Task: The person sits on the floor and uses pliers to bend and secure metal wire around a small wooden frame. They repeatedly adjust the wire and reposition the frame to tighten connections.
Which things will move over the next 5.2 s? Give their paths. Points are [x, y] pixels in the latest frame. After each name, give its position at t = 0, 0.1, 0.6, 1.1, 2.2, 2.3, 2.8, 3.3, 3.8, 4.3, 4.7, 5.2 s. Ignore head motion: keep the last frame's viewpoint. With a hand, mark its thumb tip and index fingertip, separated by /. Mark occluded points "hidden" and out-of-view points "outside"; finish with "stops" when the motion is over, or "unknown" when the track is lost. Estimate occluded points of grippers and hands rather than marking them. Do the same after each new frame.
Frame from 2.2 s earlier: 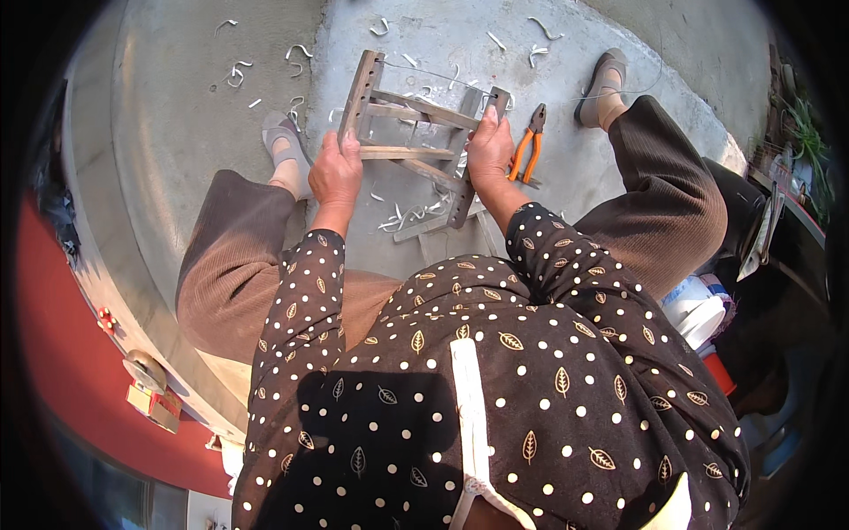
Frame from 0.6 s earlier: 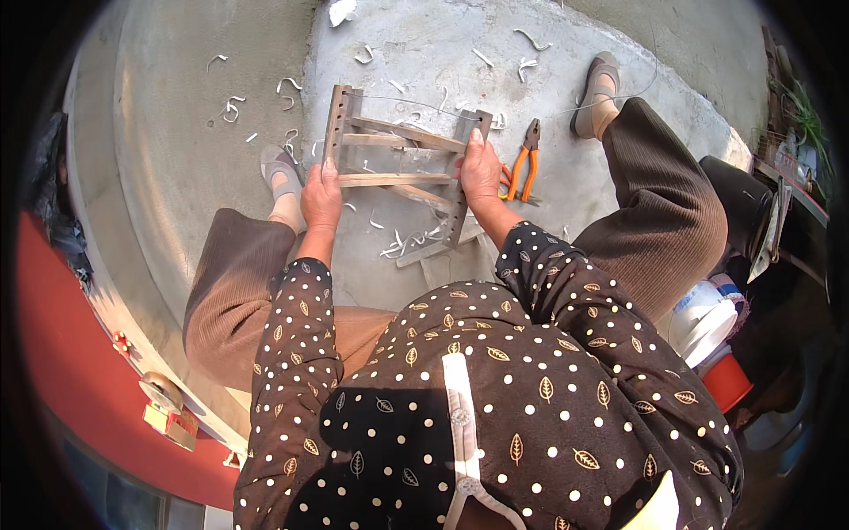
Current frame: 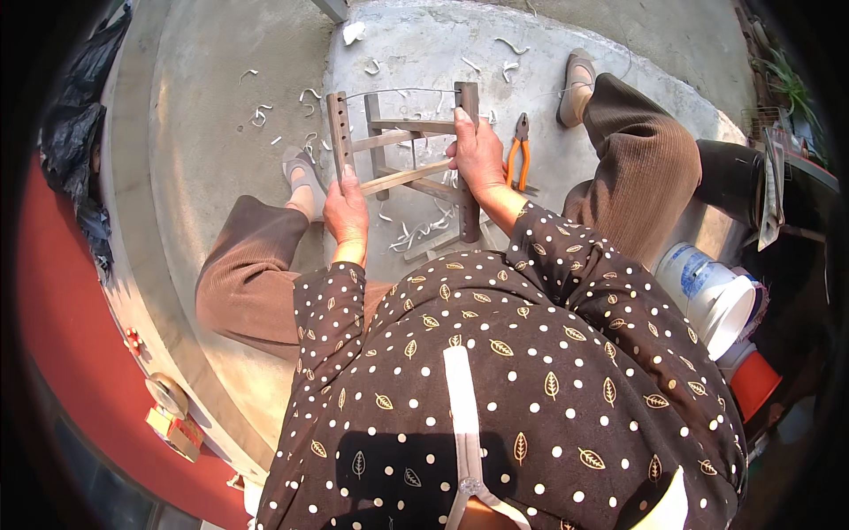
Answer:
wooden folding stool frame: [405, 152] [408, 166] [408, 160] [410, 161] [399, 168] [401, 170] [390, 196] [393, 203] [399, 205] [406, 200] [414, 197] [413, 193]
thin metal wire: [402, 90] [406, 102] [407, 94] [408, 86] [418, 103] [419, 114] [407, 158] [414, 163] [417, 161] [422, 150] [438, 153] [430, 159]
left hand: [351, 174]/[354, 192] [389, 175]/[382, 194] [391, 175]/[374, 181] [393, 173]/[375, 182] [393, 134]/[366, 133] [391, 131]/[369, 130] [400, 150]/[386, 138] [395, 157]/[384, 139] [398, 161]/[383, 145] [391, 154]/[380, 142] [399, 149]/[373, 123] [395, 156]/[364, 124]
right hand: [452, 116]/[454, 135] [418, 133]/[432, 142] [427, 135]/[431, 142] [445, 102]/[439, 107] [442, 136]/[443, 143] [443, 147]/[444, 154] [431, 201]/[431, 208] [445, 204]/[440, 202] [461, 193]/[462, 187] [483, 196]/[491, 195] [499, 190]/[500, 188] [489, 177]/[487, 146]

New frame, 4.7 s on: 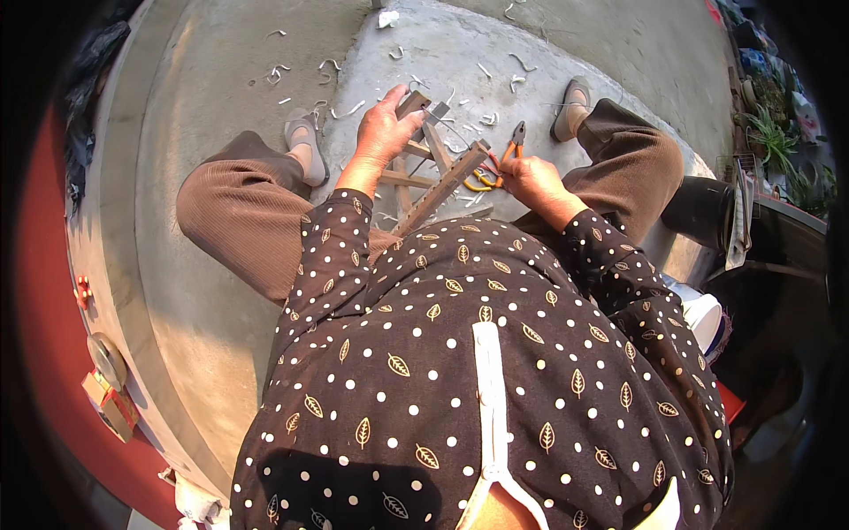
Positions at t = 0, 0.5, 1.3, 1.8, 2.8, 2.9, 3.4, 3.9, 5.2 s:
wooden folding stool frame: [424, 166] [426, 160] [396, 147] [390, 138] [432, 156] [434, 154] [428, 158] [410, 164] [419, 122]
thin metal wire: [454, 131] [450, 130] [430, 110] [427, 84] [460, 117] [460, 116] [453, 114] [424, 123] [428, 151]
left hand: [423, 116]/[402, 89] [419, 119]/[394, 87] [449, 158]/[432, 122] [427, 127]/[417, 113] [431, 109]/[412, 76] [428, 109]/[411, 82] [422, 110]/[406, 86] [401, 122]/[388, 100] [404, 139]/[393, 120]
right hand: [505, 175]/[505, 174] [503, 156]/[503, 130] [470, 145]/[472, 143] [450, 124]/[453, 124] [468, 136]/[481, 137] [466, 136]/[482, 138] [470, 134]/[482, 143] [452, 141]/[465, 147] [457, 169]/[471, 149]

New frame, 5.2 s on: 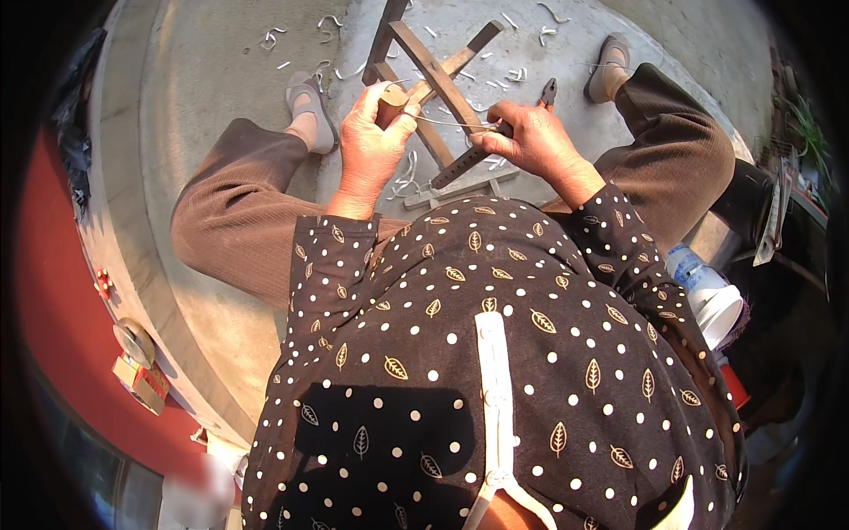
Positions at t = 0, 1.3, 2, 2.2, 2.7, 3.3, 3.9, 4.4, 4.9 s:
wooden folding stool frame: [432, 90] [450, 91] [465, 73] [456, 60] [442, 40] [446, 47] [443, 74] [447, 82] [453, 90]
orange-handled pliers: [547, 99] [547, 99] [547, 99] [547, 99] [552, 101] [552, 53] [688, 57] [623, 215] [575, 241]
thin metal wire: [444, 123] [465, 123] [472, 99] [456, 85] [455, 80] [463, 69] [460, 63] [464, 80] [476, 100]
left hand: [416, 112]/[401, 90] [438, 119]/[421, 82] [424, 94]/[408, 54] [404, 83]/[385, 46] [397, 78]/[360, 47] [413, 72]/[392, 35] [418, 76]/[396, 42] [422, 84]/[409, 55] [419, 101]/[410, 64]
right hand: [478, 144]/[495, 119] [457, 72]/[447, 86] [564, 85]/[566, 91] [543, 122]/[548, 132] [543, 154]/[546, 161] [549, 96]/[549, 101] [632, 83]/[621, 65] [541, 155]/[528, 136] [513, 198]/[506, 184]

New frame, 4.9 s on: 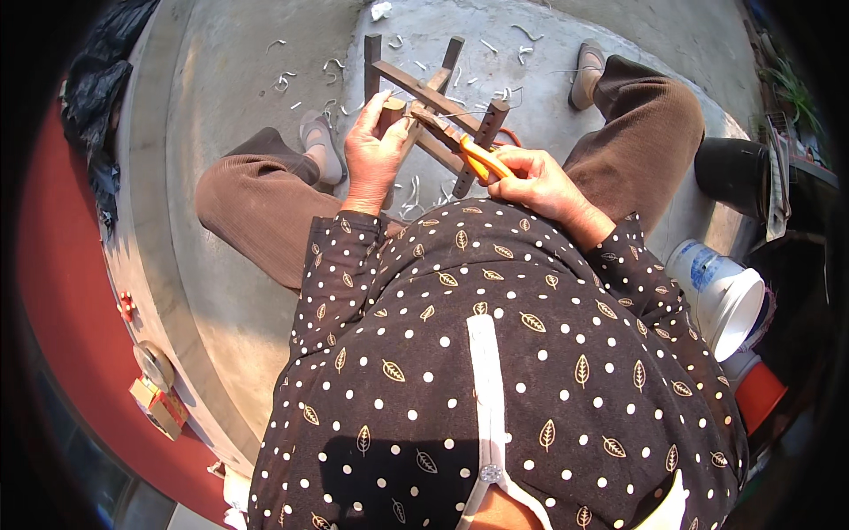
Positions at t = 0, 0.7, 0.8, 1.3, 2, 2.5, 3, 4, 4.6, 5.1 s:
orange-handled pliers: [462, 143] [477, 137] [479, 129] [451, 108] [447, 97] [444, 92] [441, 93] [488, 67] [510, 53] [557, 60]
thin metal wire: [451, 115] [457, 135] [455, 137] [451, 137] [453, 135] [453, 134] stops
left hand: [402, 122]/[390, 91] [419, 140]/[413, 109] [419, 141]/[413, 109] [416, 139]/[412, 104] [419, 136]/[413, 103] [419, 134]/[413, 102] [417, 133]/[413, 102] [409, 128]/[403, 100] stops
right hand: [491, 194]/[485, 184] [525, 182]/[518, 164] [538, 168]/[525, 146] [519, 125]/[509, 112] [526, 108]/[500, 98] [515, 101]/[506, 92] [501, 105]/[501, 83] [527, 108]/[520, 107] [572, 197]/[530, 175] [552, 225]/[543, 225]

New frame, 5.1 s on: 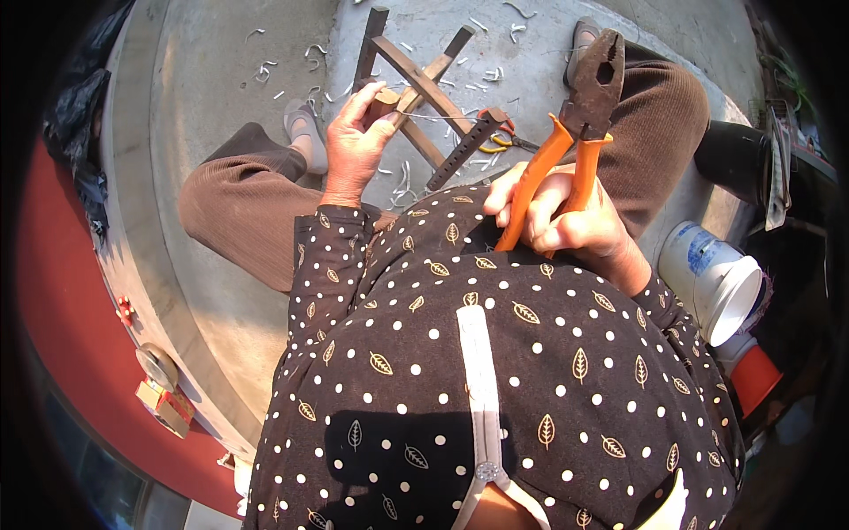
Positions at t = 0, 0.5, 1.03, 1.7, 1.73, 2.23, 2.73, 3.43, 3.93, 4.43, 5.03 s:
wooden folding stool frame: [422, 95] [420, 96] [419, 100] [421, 101] [421, 101] [423, 101] [428, 98] [419, 100] [419, 100] [405, 111] [412, 119]
orange-handled pliers: [577, 135] [553, 89] [477, 74] [460, 76] [460, 76] [461, 84] [460, 90] [450, 111] [458, 118] [473, 144] [489, 171]
thin metal wire: [438, 118] [438, 119] [438, 124] [440, 124] [439, 124] [440, 125] [445, 137] [432, 133] [430, 139] [428, 155] [420, 155]
left hand: [391, 118]/[384, 83] [389, 120]/[384, 86] [391, 126]/[387, 91] [397, 125]/[393, 90] [397, 125]/[392, 89] [395, 126]/[391, 90] [399, 129]/[385, 87] [390, 122]/[381, 92] [389, 140]/[392, 102] [402, 148]/[404, 117] [415, 167]/[411, 149]
right hand: [548, 233]/[538, 233] [537, 173]/[507, 144] [519, 77]/[520, 68] [503, 83]/[502, 68] [503, 84]/[503, 68] [505, 101]/[494, 65] [494, 91]/[487, 61] [502, 136]/[490, 113] [510, 147]/[490, 115] [517, 172]/[503, 152] [523, 184]/[516, 166]

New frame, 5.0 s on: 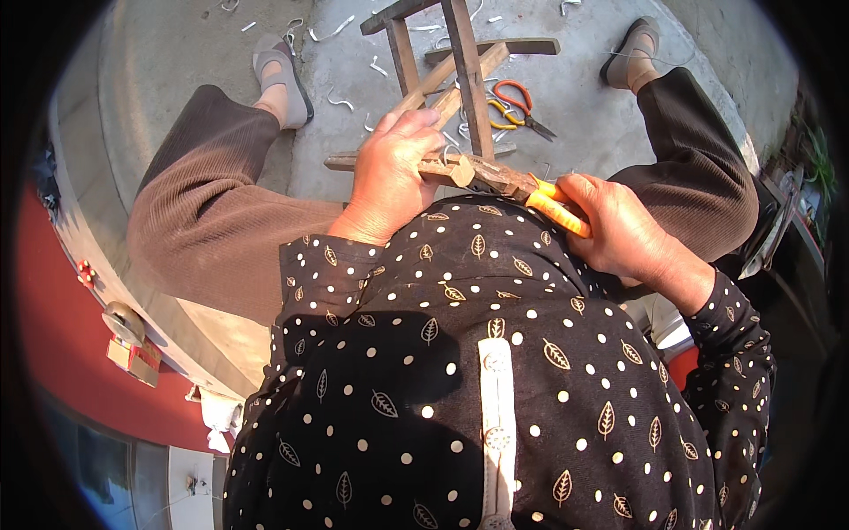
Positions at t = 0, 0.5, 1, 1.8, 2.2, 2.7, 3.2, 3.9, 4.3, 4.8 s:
wooden folding stool frame: [447, 98] [439, 86] [434, 81] [435, 65] [416, 56] [407, 61] [439, 89] [453, 81] [458, 81] [417, 88]
orange-handled pliers: [531, 192] [526, 188] [528, 169] [565, 138] [582, 77] [511, 99] stops
thin metal wire: [450, 152] [437, 136] [443, 114] [474, 79] [423, 32] [433, 23] [455, 30] [515, 36] [504, 26] [410, 8]
left hand: [439, 164]/[440, 143] [420, 144]/[426, 124] [426, 125]/[424, 104] [415, 82]/[410, 63] [387, 67]/[377, 61] [381, 70]/[376, 67] [428, 73]/[405, 79] [495, 77]/[445, 29] [463, 47]/[426, 13] [349, 28]/[342, 18]
right hand: [570, 229]/[567, 203] [561, 243]/[540, 214] [549, 242]/[535, 216] [577, 210]/[570, 168] [565, 80]/[570, 82] [491, 58]/[503, 43] [502, 80]/[513, 71] [542, 77]/[542, 78] [536, 76]/[537, 73] [465, 85]/[480, 73]

